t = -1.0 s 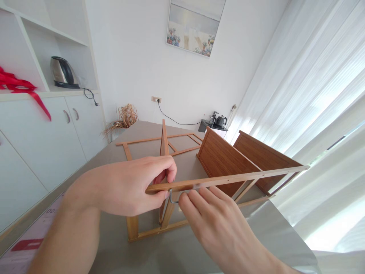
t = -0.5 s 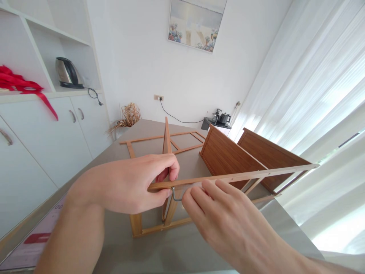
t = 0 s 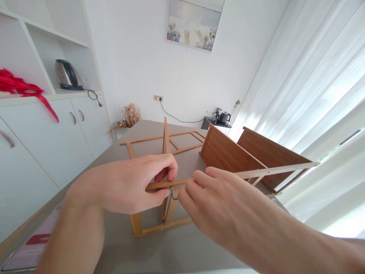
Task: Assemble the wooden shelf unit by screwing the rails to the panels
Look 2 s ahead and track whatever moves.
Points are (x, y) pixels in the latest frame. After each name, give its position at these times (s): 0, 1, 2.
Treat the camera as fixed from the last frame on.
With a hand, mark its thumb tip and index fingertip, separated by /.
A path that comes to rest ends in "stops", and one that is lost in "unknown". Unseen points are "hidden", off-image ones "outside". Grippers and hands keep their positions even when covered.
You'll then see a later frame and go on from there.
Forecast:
right hand: (202, 202)/(203, 212) (202, 195)/(205, 217) (199, 198)/(197, 218)

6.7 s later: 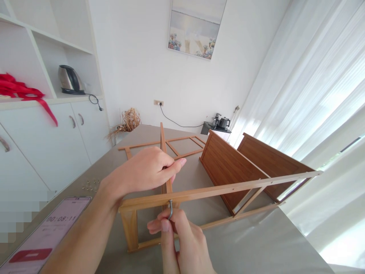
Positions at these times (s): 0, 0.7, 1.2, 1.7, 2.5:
right hand: (166, 224)/(160, 224) (169, 222)/(160, 223) (174, 221)/(166, 223) (184, 217)/(172, 213) (179, 219)/(171, 224)

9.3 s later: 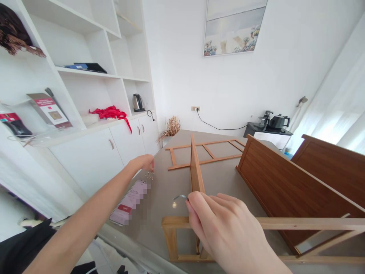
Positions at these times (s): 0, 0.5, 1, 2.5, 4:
metal hex key: (181, 196) (180, 196) (209, 219) hidden hidden
left hand: (155, 169)/(154, 166) (160, 167)/(158, 166) (139, 225)/(134, 225) (186, 269)/(183, 242) (186, 256)/(192, 238)
right hand: (196, 202)/(202, 222) (194, 203)/(200, 220) (225, 218)/(209, 213) (230, 242)/(225, 242) (209, 239)/(207, 239)

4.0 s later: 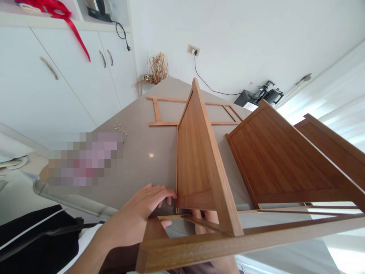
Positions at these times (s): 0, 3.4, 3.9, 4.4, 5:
metal hex key: hidden (174, 222) (182, 239) (188, 246) (178, 226)
left hand: (166, 218)/(175, 202) (168, 219)/(174, 199) (168, 215)/(169, 210) (170, 216)/(168, 208) (168, 217)/(174, 201)
right hand: (194, 205)/(190, 202) (186, 228)/(177, 223) (189, 243)/(185, 234) (196, 252)/(190, 248) (186, 237)/(179, 231)

